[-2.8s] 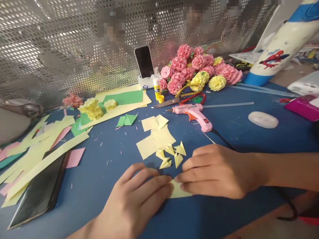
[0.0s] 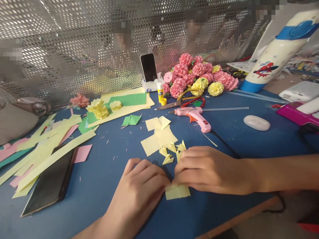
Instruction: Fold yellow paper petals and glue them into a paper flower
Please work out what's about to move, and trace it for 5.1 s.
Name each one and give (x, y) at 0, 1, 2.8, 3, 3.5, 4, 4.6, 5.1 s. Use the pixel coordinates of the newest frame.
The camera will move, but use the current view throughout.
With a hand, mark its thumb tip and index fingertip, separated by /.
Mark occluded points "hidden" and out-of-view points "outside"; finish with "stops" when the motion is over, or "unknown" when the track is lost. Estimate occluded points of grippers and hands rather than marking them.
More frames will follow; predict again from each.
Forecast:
small yellow origami paper: (177, 191) (177, 189) (174, 189) (173, 190) (174, 190) (172, 188) (174, 183) (176, 187)
left hand: (167, 182)/(171, 188) (176, 191)/(171, 188) unknown
right hand: (184, 183)/(178, 183) (185, 179)/(176, 182) (190, 190)/(182, 193) (189, 198)/(172, 190) (194, 200)/(179, 181) (178, 186)/(180, 183) (181, 184)/(174, 174) (179, 179)/(188, 182)

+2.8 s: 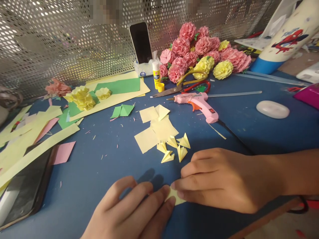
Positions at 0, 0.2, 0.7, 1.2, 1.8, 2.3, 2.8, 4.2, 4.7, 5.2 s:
small yellow origami paper: (176, 196) (174, 196) (176, 196) (172, 194) (176, 189) (178, 192) (183, 202) stops
right hand: (197, 199)/(185, 198) (194, 205)/(173, 195) (201, 209)/(181, 183) (182, 194)/(183, 187) (184, 189)/(175, 177) (181, 181)/(192, 184) (196, 198)/(187, 195) (193, 188)/(181, 188) (199, 201)/(188, 197) (195, 206)/(181, 191)

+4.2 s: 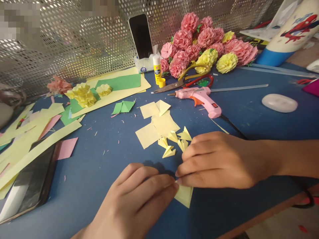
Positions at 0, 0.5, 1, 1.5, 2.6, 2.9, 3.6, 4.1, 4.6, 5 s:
small yellow origami paper: (184, 194) (184, 196) (185, 195) (182, 192) (179, 200) (182, 202) (182, 202) (179, 197) (178, 197) (173, 184)
left hand: (165, 195)/(180, 189) (167, 207)/(179, 199) (165, 211)/(180, 197) (164, 201)/(169, 193) (167, 189)/(175, 194) (163, 213)/(177, 200) (165, 212)/(179, 202) (157, 208)/(165, 200) outside/(162, 209) outside/(172, 198)
right hand: (195, 182)/(183, 182) (201, 195)/(190, 191) (197, 200)/(183, 185) (196, 203)/(200, 179) (184, 185)/(183, 185) (196, 196)/(182, 193) (193, 193)/(183, 191) (195, 192)/(198, 187) (189, 194)/(193, 179) (184, 190)/(192, 184)

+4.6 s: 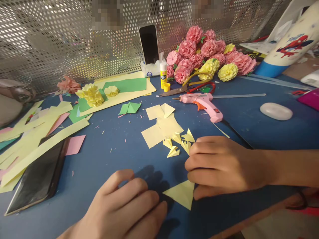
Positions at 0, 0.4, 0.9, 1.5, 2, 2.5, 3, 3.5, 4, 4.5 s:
small yellow origami paper: (182, 194) (177, 181) (182, 187) (181, 188) (181, 188) (178, 186) (193, 193) (189, 186) (187, 185) (189, 184)
left hand: outside/(168, 204) (179, 230)/(176, 195) (178, 238)/(181, 207) (181, 227)/(179, 193) (179, 238)/(179, 202) (171, 219)/(181, 210) unknown
right hand: (192, 191)/(196, 178) (188, 186)/(196, 182) (185, 204)/(184, 178) (190, 201)/(189, 186) (199, 225)/(209, 206) (194, 192)/(194, 192) (190, 186)/(186, 189) (195, 179)/(194, 184) (200, 189)/(200, 189) (200, 198)/(209, 192)

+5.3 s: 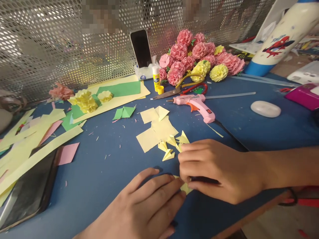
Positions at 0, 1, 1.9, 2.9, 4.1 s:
left hand: (176, 225)/(186, 195) (180, 229)/(188, 200) (179, 216)/(187, 195) (176, 217)/(187, 203) (180, 224)/(182, 201)
right hand: (190, 181)/(192, 185) (188, 181)/(191, 183) (191, 176)/(192, 181) (185, 183)/(188, 178) (180, 191)/(181, 179)

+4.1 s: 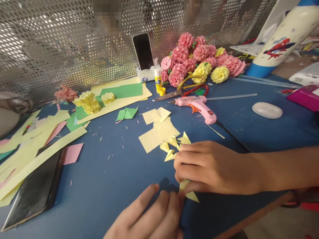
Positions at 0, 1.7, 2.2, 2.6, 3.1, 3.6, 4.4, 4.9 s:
small yellow origami paper: (187, 191) (189, 194) (192, 194) (191, 195) (189, 186) stops
left hand: (183, 224)/(184, 201) (171, 221)/(185, 210) (182, 231)/(194, 206) (177, 218)/(182, 211) (182, 222)/(192, 199) (179, 213)/(194, 198) (182, 212)/(193, 199) unknown
right hand: (182, 191)/(183, 180) (204, 195)/(203, 196) (198, 205)/(191, 182) (197, 202)/(198, 193) (193, 180)/(195, 182) (193, 181)/(195, 183) (196, 183)/(194, 185) (206, 194)/(205, 192)

